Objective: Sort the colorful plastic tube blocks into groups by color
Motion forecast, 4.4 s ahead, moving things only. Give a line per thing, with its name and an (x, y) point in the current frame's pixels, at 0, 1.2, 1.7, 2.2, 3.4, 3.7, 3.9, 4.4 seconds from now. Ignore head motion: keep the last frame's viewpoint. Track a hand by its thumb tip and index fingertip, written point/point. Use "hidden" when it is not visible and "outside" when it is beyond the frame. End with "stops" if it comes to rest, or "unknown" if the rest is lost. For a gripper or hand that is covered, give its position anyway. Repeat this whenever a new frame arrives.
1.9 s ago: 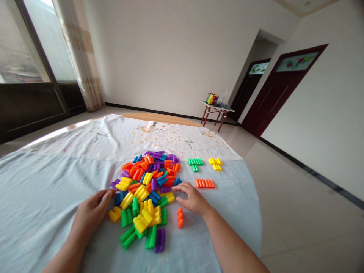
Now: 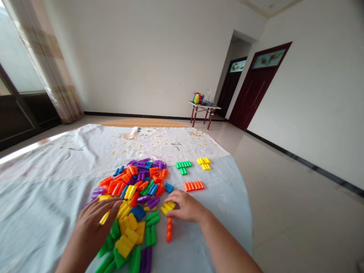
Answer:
yellow three-tube block: (168, 207) (213, 166) stops
orange three-tube block: (169, 229) (169, 229) (169, 229) (169, 229) (169, 229) (169, 229) (169, 229) (173, 222)
right hand: (166, 218)/(162, 204) (216, 170)/(212, 164) (214, 170)/(210, 165) (209, 177)/(204, 173) (183, 212)/(176, 211) (183, 213)/(175, 210) (183, 221)/(170, 210) (177, 220)/(172, 215)

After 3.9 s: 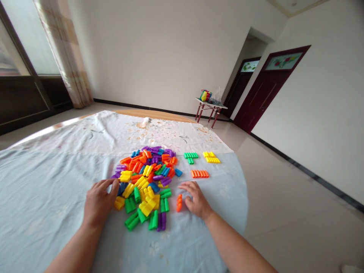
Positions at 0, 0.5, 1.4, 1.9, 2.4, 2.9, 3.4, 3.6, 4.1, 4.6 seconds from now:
orange three-tube block: (179, 202) (182, 197) (196, 183) stops
small orange tube block: hidden hidden hidden hidden hidden hidden hidden hidden (171, 174) (172, 190)
right hand: (189, 199)/(179, 189) (185, 197)/(181, 192) (198, 188)/(194, 179) (201, 188)/(196, 180) (203, 186)/(199, 182) (203, 186)/(199, 183) (197, 187)/(193, 184) (182, 193)/(178, 192) (174, 179)/(166, 168) (181, 190)/(169, 183)

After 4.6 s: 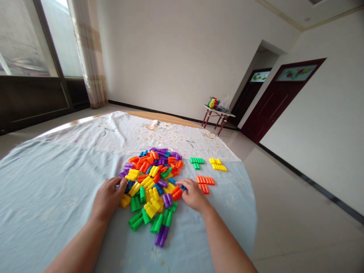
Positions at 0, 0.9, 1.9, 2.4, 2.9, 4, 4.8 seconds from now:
right hand: (186, 194)/(175, 186) (177, 199)/(176, 194) (196, 182)/(197, 175) (201, 185)/(199, 177) (205, 197)/(201, 190) (210, 184)/(206, 181) (197, 185)/(195, 179)

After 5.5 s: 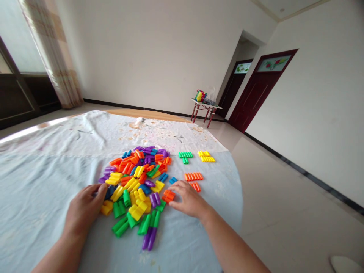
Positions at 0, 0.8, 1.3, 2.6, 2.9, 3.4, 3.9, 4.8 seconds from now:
small orange tube block: (168, 196) (176, 187) (188, 167) (188, 170) stops
right hand: (170, 205)/(166, 193) (181, 191)/(175, 185) (191, 171)/(188, 167) (196, 173)/(193, 172) (197, 173)/(193, 171) (188, 182)/(187, 176) (190, 184)/(187, 179) (175, 183)/(171, 179)

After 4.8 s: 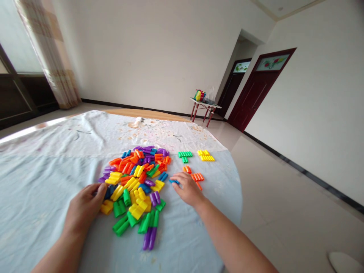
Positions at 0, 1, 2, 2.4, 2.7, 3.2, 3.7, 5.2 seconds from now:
blue two-tube block: (175, 182) (173, 200) (210, 215) (210, 212) (210, 216) stops
blue three-tube block: (145, 189) (145, 189) (145, 189) (145, 189) (145, 189) (145, 189) (153, 185) (168, 184)
right hand: (175, 182)/(171, 178) (172, 205)/(170, 196) (213, 224)/(203, 206) (213, 221)/(203, 205) (208, 209)/(201, 196) (156, 192)/(151, 187) (160, 190)/(155, 185) (167, 193)/(167, 177)

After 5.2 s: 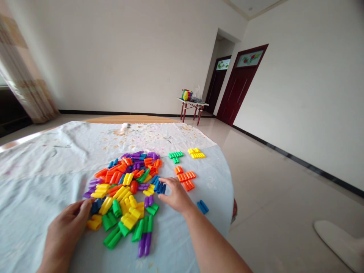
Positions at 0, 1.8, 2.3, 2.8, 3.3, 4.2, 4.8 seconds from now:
blue three-tube block: (160, 187) (196, 199) (195, 201) stops
right hand: (160, 196)/(158, 180) (204, 203)/(190, 194) (201, 201)/(192, 195) (204, 207)/(199, 197) (203, 207)/(199, 198) (144, 243)/(146, 219) (136, 244)/(138, 222)

